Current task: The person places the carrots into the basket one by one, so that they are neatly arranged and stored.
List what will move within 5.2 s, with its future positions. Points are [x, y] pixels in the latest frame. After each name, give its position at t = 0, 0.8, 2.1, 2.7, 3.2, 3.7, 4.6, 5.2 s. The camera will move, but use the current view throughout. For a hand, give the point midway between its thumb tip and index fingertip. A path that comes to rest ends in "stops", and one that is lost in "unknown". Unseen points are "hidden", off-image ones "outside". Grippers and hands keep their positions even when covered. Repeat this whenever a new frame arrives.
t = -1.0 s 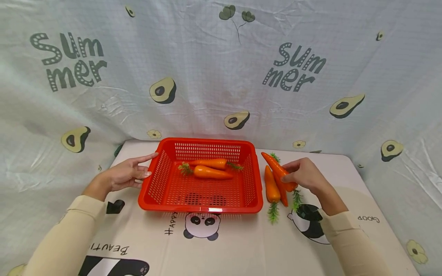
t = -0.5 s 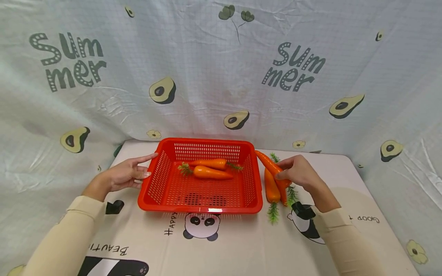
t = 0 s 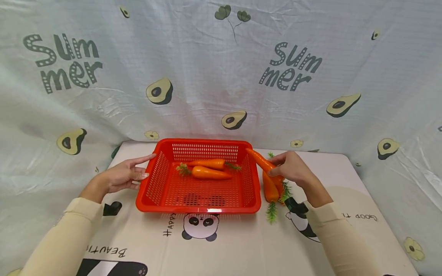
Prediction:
orange carrot with green leaves: [266, 166] [250, 158] [222, 162] [213, 163] [210, 168] [209, 171] [209, 174] [209, 177]
right hand: [264, 168] [251, 164] [223, 166] [216, 166] [213, 170] [210, 172] [210, 174] [210, 176]

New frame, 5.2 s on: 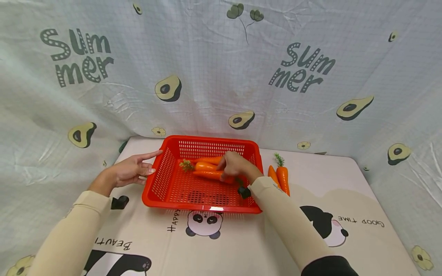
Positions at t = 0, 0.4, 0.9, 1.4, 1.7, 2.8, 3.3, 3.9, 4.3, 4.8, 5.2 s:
right hand: [215, 175] [214, 175] [216, 176] [215, 176] [216, 170] [259, 157] [282, 171] [281, 183] [283, 182] [284, 179] [283, 176]

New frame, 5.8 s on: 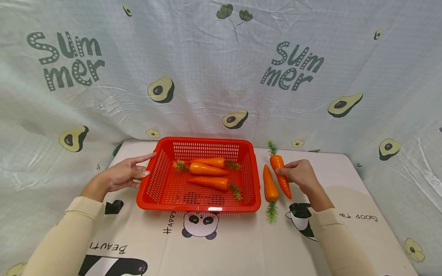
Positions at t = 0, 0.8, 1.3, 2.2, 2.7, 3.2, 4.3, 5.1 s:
orange carrot with green leaves: [280, 175] [274, 171] [270, 169] [252, 164] [241, 162] [226, 163] [211, 182] [208, 185]
right hand: [275, 170] [269, 166] [264, 165] [246, 162] [236, 161] [220, 164] [205, 184] [202, 186]

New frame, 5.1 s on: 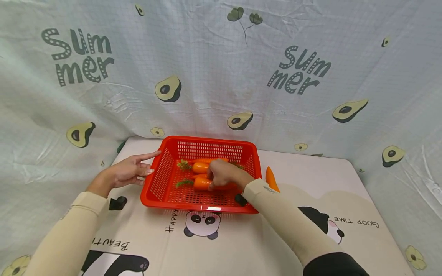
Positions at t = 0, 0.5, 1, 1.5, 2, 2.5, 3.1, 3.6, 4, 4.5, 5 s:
orange carrot with green leaves: [271, 179] [271, 179] [271, 179] [271, 179] [271, 179] [278, 184] [281, 178] [272, 176] [259, 176] [246, 175] [232, 186]
right hand: [205, 186] [206, 183] [216, 168] [253, 167] [274, 185] [271, 193] [274, 187] [267, 182] [258, 183] [248, 183] [237, 188]

